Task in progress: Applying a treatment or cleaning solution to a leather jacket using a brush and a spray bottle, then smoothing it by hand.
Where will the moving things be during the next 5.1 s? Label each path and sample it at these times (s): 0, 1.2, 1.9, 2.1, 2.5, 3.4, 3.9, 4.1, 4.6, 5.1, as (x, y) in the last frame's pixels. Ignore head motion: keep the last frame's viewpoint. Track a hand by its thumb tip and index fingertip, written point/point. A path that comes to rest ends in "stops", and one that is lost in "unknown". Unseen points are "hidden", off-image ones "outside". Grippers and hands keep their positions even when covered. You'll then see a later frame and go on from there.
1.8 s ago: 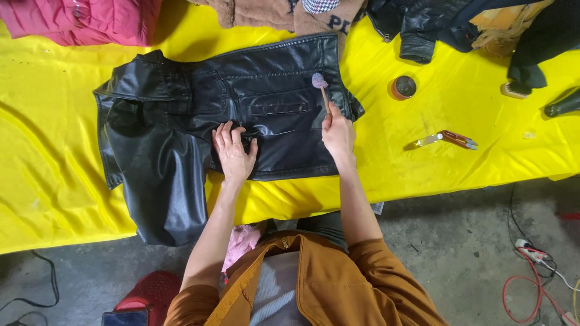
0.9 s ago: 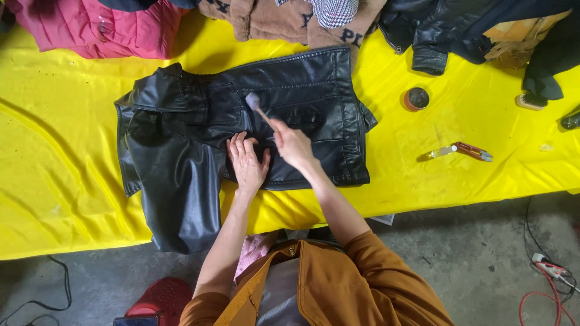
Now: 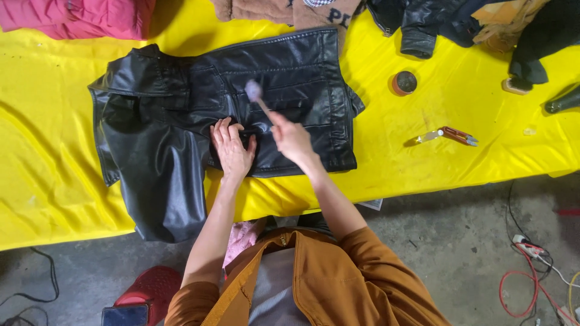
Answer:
wooden-handled dauber brush with purple head: (261, 102) (249, 98) (322, 82) (329, 81) (298, 92) (273, 82) (255, 78) (243, 92) (323, 83) (277, 94)
right hand: (276, 125)/(272, 113) (274, 114)/(268, 105) (333, 108)/(326, 92) (339, 104)/(331, 94) (322, 109)/(316, 98) (291, 103)/(284, 94) (268, 102)/(262, 95) (263, 114)/(258, 105) (323, 112)/(322, 94) (293, 121)/(284, 103)

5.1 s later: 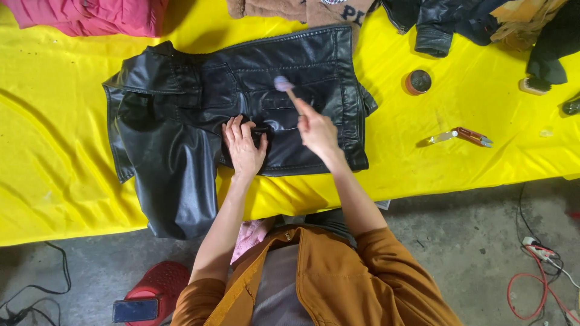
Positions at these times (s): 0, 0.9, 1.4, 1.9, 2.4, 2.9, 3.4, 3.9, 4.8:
wooden-handled dauber brush with purple head: (289, 92) (339, 80) (281, 81) (268, 89) (297, 87) (339, 85) (323, 86) (399, 102) (408, 94)
right hand: (304, 120)/(295, 102) (344, 108)/(341, 88) (295, 104)/(287, 86) (283, 113)/(276, 94) (311, 113)/(307, 94) (342, 112)/(338, 94) (335, 112)/(330, 96) (406, 123)/(404, 115) (400, 116)/(406, 114)

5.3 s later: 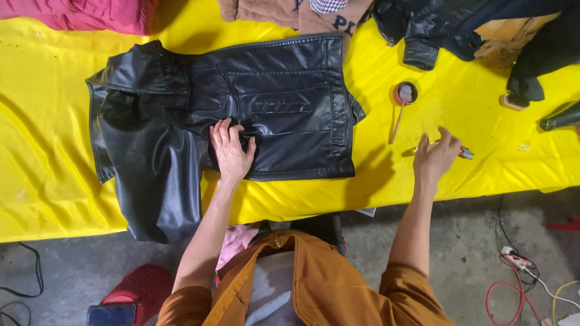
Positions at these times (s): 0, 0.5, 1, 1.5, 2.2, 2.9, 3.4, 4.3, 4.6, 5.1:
small clear spray bottle with white cap: (427, 150) (427, 150) (425, 149) (433, 150) (283, 109) (259, 96) (278, 92) (254, 96) (293, 87) (272, 88)
left hand: (251, 139)/(242, 129) (251, 140)/(241, 129) (250, 141)/(240, 131) (250, 141)/(240, 131) (253, 143)/(242, 134) (252, 139)/(241, 130) (251, 140)/(242, 131) (224, 111)/(213, 95) stops
right hand: (427, 135)/(439, 128) (412, 167)/(447, 161) (405, 147)/(438, 143) (431, 149)/(436, 148) (277, 113)/(280, 87) (257, 94)/(253, 74) (275, 92)/(276, 75) (254, 93)/(254, 78) (290, 89)/(293, 78) (267, 89)/(269, 70)

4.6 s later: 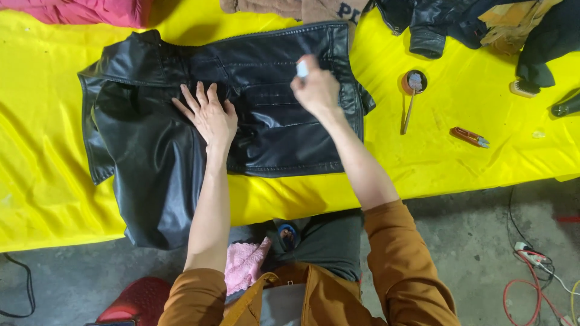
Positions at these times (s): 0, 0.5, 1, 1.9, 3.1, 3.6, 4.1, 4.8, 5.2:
small clear spray bottle with white cap: (302, 72) (280, 72) (310, 62) (261, 76) (264, 73) (340, 59) (340, 60) (259, 72) (259, 66)
right hand: (297, 78)/(300, 66) (273, 77)/(274, 57) (301, 71)/(304, 55) (254, 85)/(255, 66) (260, 73)/(260, 57) (329, 66)/(334, 51) (330, 62)/(339, 49) (258, 70)/(259, 54) (250, 75)/(251, 58)

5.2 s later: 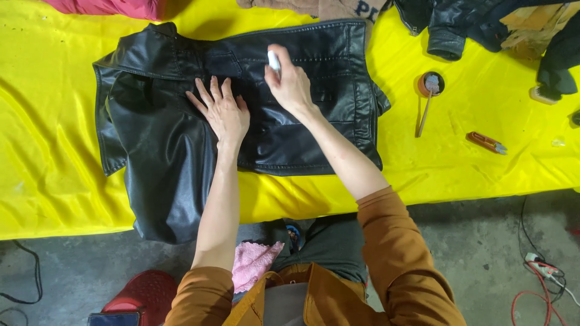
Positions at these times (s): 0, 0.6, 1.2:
small clear spray bottle with white cap: (275, 63) (363, 63) (287, 71)
right hand: (265, 73)/(267, 55) (349, 68)/(357, 55) (285, 69)/(287, 55)

